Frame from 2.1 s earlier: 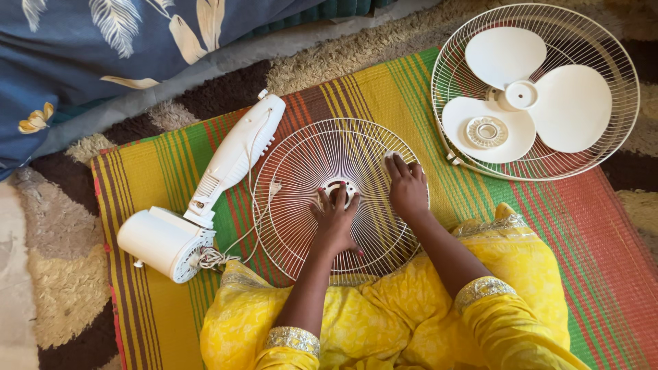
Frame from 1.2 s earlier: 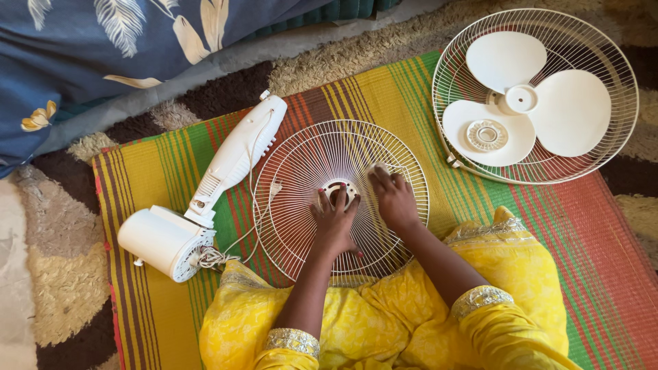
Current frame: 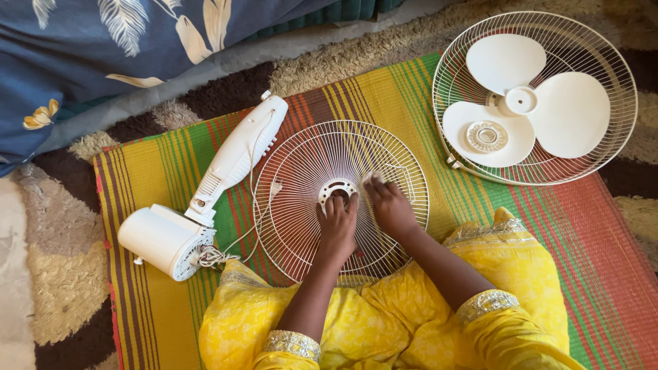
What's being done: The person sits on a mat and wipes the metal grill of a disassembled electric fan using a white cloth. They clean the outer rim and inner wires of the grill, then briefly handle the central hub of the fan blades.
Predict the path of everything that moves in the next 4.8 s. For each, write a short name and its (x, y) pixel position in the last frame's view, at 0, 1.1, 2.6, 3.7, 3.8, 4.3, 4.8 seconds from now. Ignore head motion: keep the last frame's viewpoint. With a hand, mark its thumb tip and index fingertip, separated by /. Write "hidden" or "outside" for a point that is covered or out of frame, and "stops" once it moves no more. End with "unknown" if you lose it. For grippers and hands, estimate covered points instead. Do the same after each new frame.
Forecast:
white wire rear fan grill with center hole: (340, 198) (340, 198) (328, 198) stops
small white cloth: (371, 178) (385, 164) (363, 187) (375, 179) (365, 188) (376, 185) (394, 172)
left hand: (349, 240)/(354, 195) (363, 256)/(356, 196) (379, 236)/(346, 191) (381, 237)/(345, 188) (370, 235)/(348, 184) (385, 239)/(342, 178) (384, 238)/(344, 180)
right hand: (379, 195)/(367, 181) (395, 179)/(385, 168) (385, 231)/(361, 195) (376, 202)/(369, 184) (368, 223)/(359, 196) (377, 191)/(372, 183) (396, 179)/(395, 170)

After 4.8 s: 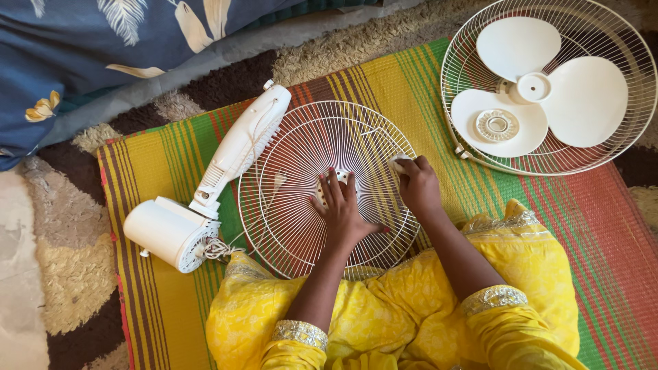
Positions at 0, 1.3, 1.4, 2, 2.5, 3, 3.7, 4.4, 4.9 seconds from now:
white wire rear fan grill with center hole: (332, 189) (332, 187) (332, 188) (332, 189) (327, 176) (300, 147) (220, 142) (235, 144) (229, 141)
small white cloth: (400, 163) (397, 178) (402, 177) (428, 170) (435, 172) (416, 178) (266, 230) (250, 234) (387, 199)
left hand: (389, 230)/(349, 172) (390, 229)/(352, 172) (389, 230)/(351, 172) (384, 241)/(349, 193) (377, 234)/(356, 186) (329, 198)/(276, 160) (173, 213)/(189, 180) (171, 213)/(179, 215) (171, 210)/(161, 234)
right hand: (402, 170)/(401, 161) (401, 181)/(396, 171) (406, 181)/(403, 169) (426, 179)/(435, 173) (431, 180)/(441, 172) (415, 188)/(404, 165) (281, 228)/(252, 223) (265, 232)/(244, 225) (387, 210)/(382, 190)

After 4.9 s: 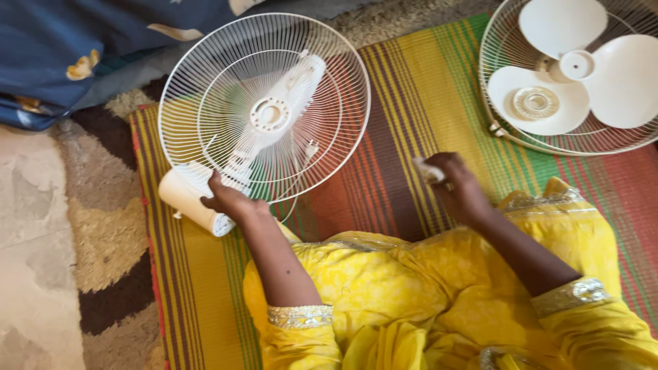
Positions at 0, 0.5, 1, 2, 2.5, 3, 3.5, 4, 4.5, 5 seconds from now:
white wire rear fan grill with center hole: (267, 110) (246, 113) (242, 113) (255, 112) stops
small white cloth: (430, 172) (515, 130) (510, 124) (491, 151) (502, 131) (498, 130) (517, 124) (443, 162) (409, 164) (400, 179)
round white plastic lock nut: (535, 103) (535, 103) (535, 103) (535, 103) (525, 118) (523, 117) (508, 117) (426, 160) (406, 160) (398, 169)
white wire front fan grill: (584, 64) (584, 64) (585, 60) (562, 84) (558, 90) stops
white three-blade fan propeller: (576, 66) (576, 66) (576, 66) (552, 88) (543, 92) stops
left hand: (215, 174)/(201, 200) (213, 176)/(190, 202) (215, 176)/(188, 202) (390, 188)/(392, 179) (405, 180)/(406, 171) (404, 173)/(404, 165) (420, 180)/(406, 155) (405, 181)/(397, 164) (398, 181)/(387, 161) (396, 190)/(391, 165)
right hand: (429, 183)/(426, 162) (516, 139)/(522, 129) (512, 128)/(513, 119) (496, 159)/(487, 147) (508, 136)/(497, 123) (497, 144)/(497, 124) (508, 130)/(511, 115) (435, 165)/(430, 155) (418, 169)/(416, 154) (396, 190)/(395, 169)

